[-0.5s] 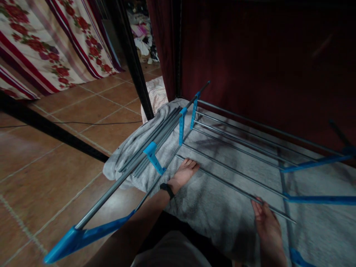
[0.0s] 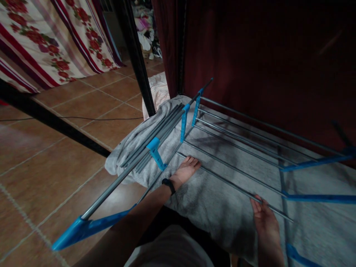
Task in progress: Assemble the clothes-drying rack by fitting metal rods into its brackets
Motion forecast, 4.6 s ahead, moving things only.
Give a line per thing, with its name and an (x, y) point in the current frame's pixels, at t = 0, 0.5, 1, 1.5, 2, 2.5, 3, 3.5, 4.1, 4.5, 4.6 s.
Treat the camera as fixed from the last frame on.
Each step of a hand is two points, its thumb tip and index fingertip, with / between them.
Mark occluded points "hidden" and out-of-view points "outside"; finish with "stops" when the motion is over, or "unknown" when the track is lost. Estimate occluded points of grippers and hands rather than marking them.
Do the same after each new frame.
gray metal rod: (228, 182) (228, 183) (228, 184) (228, 184) (227, 183) (226, 180) (217, 175) stops
right hand: (260, 201)/(262, 202) (263, 202)/(263, 204) (263, 202)/(263, 203) (264, 204)/(264, 204) (263, 202)/(263, 203) (265, 202)/(267, 204) (265, 198)/(268, 205) (268, 193)/(269, 205) (263, 193)/(269, 204) stops

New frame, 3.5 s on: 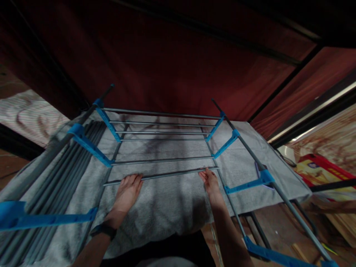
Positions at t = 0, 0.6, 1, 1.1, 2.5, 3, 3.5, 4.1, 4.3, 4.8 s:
gray metal rod: (167, 174) (167, 175) (166, 175) (166, 175) (176, 176) (176, 176) (178, 177) (184, 170) (176, 173) (126, 154)
left hand: (140, 181)/(143, 179) (140, 182)/(143, 178) (141, 182)/(144, 177) (141, 182)/(144, 177) (143, 185)/(151, 178) (160, 184)/(168, 178) (159, 184)/(169, 178) (166, 187)/(169, 183) (164, 179)/(166, 172) (137, 158)/(140, 143)
right hand: (205, 165)/(209, 172) (202, 166)/(208, 172) (203, 168)/(207, 171) (203, 168)/(207, 171) (202, 178)/(204, 175) (178, 177)/(180, 175) (186, 174)/(187, 175) (196, 169)/(197, 169) (193, 170)/(194, 170) (181, 176)/(179, 179)

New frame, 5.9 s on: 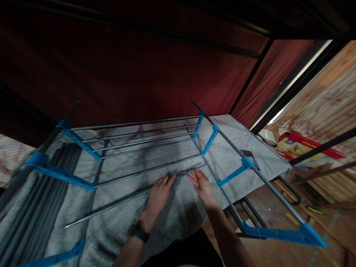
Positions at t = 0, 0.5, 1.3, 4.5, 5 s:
gray metal rod: (152, 188) (159, 184) (157, 186) (165, 182) (167, 181)
left hand: (164, 187)/(174, 177) (147, 193)/(157, 185) (127, 202)/(134, 195) (114, 196)/(107, 206) (114, 197)/(106, 204)
right hand: (193, 170)/(196, 172) (197, 165)/(201, 169) (198, 164)/(202, 167) unknown

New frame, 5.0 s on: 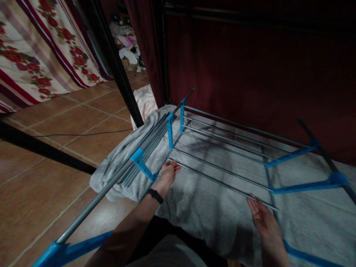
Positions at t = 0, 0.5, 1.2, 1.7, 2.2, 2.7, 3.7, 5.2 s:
left hand: (178, 161)/(173, 163) (178, 163)/(174, 162) (190, 177)/(200, 172) (188, 173)/(195, 172) (187, 174)/(194, 173) (189, 175)/(195, 177) (189, 177)/(195, 176) (189, 174)/(194, 173)

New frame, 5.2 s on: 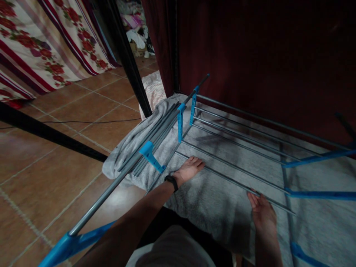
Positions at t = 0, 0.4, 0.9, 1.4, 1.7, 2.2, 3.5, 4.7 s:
gray metal rod: (228, 179) (227, 179) (228, 180) (228, 180) (226, 179) (217, 173) stops

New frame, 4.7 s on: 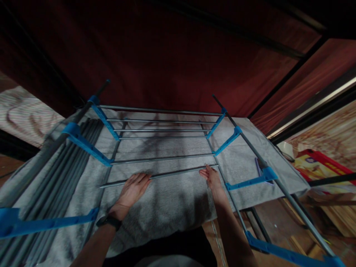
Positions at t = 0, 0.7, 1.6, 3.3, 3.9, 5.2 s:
gray metal rod: (165, 174) (166, 175) (174, 174) stops
left hand: (148, 181)/(151, 178) (149, 180)/(152, 178) (152, 182)/(152, 180) (148, 184)/(156, 178) (145, 182)/(152, 180) (114, 178)/(108, 182)
right hand: (204, 161)/(207, 168) (201, 163)/(205, 169) (205, 169)/(206, 169) (207, 171)/(210, 171) stops

